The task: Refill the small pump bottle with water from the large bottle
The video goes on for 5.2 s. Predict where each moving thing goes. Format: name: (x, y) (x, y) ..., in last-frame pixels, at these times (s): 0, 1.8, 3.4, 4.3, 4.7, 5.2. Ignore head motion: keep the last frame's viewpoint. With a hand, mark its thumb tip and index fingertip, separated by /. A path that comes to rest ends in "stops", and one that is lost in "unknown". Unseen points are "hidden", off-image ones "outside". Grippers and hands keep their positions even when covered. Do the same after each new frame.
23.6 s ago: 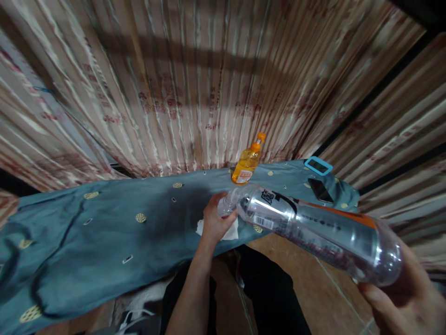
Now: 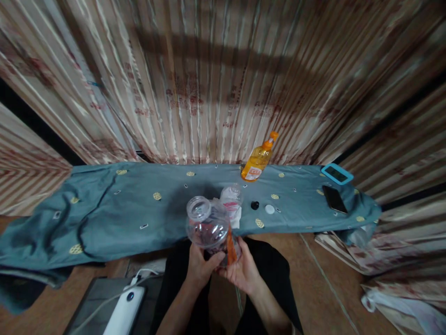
large clear bottle with silver and orange label: (213, 234) hidden (176, 191) (169, 189) stops
white bottle cap: (270, 209) (167, 170) hidden (163, 166) stops
small black bottle cap: (255, 205) (255, 205) hidden (256, 205) (262, 198) (237, 186)
right hand: (233, 236)/(216, 247) (167, 181)/(166, 173) unknown

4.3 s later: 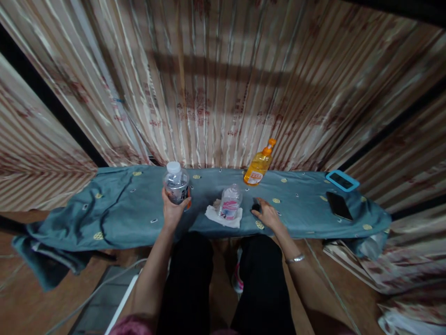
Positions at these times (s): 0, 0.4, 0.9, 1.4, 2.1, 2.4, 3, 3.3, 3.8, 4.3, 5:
small black bottle cap: (256, 207) (261, 199) (237, 186) (236, 187) (236, 188) (236, 188) (234, 187) (235, 186) (236, 189) (234, 188) (239, 189)
left hand: (190, 198)/(165, 187) (219, 213)/(196, 191) (239, 208)/(231, 190) stops
right hand: (252, 207)/(255, 201) (250, 201)/(253, 197) (233, 194)/(233, 188) (236, 194)/(237, 191) (235, 196)/(234, 189) (234, 195)/(236, 187) (233, 195)/(237, 188) (233, 195)/(237, 188) (233, 195)/(234, 186) (233, 196)/(235, 190) (243, 195)/(246, 189)

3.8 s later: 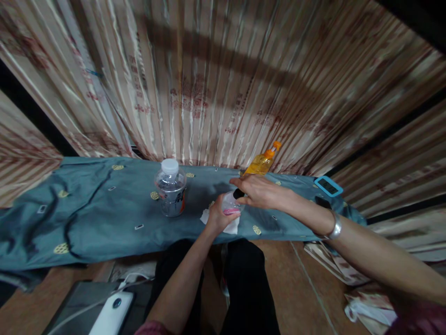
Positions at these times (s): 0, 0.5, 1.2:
right hand: (234, 200)/(235, 190) (235, 202)/(236, 194) (243, 200)/(245, 192)

